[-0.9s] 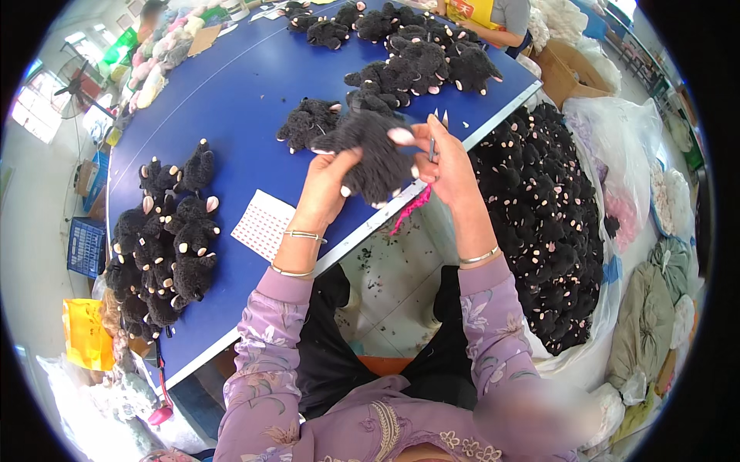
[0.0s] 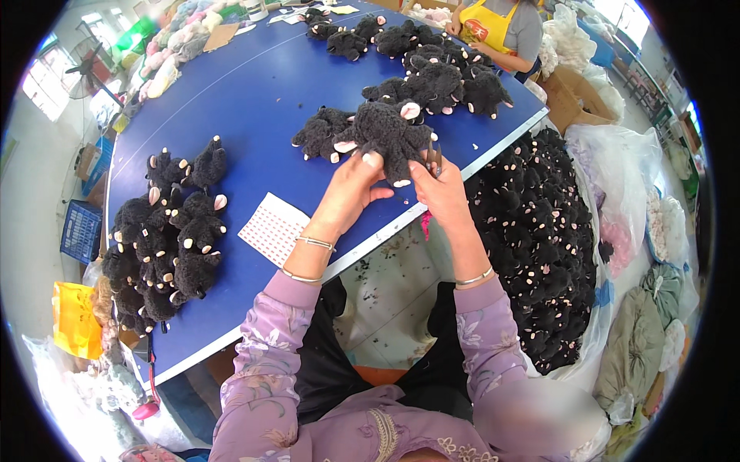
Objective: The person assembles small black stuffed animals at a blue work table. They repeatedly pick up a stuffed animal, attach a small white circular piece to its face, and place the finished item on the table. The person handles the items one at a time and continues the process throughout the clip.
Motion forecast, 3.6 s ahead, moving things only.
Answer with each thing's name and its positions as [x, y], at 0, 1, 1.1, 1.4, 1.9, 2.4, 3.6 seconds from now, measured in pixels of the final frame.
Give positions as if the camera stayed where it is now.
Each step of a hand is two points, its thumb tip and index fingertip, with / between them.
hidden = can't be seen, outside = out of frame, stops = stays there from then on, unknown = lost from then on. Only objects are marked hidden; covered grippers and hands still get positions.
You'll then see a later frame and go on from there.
black plush sheep with pink ears: [385, 136] [377, 135] [386, 136] [393, 139] [377, 150] [388, 162] [385, 140]
thread snips with pink cord: [435, 162] [434, 174] [445, 164] [437, 159] [409, 183] [440, 164] [453, 160]
left hand: [376, 153]/[386, 150] [360, 150]/[357, 156] [375, 156]/[370, 155] [396, 170]/[384, 155] [357, 147]/[373, 158] [372, 159]/[372, 169] [375, 158]/[375, 156]
right hand: [410, 164]/[407, 164] [412, 166]/[410, 168] [428, 154]/[422, 159] [410, 160]/[405, 155] [390, 186]/[393, 184] [412, 163]/[413, 155] [450, 140]/[437, 149]

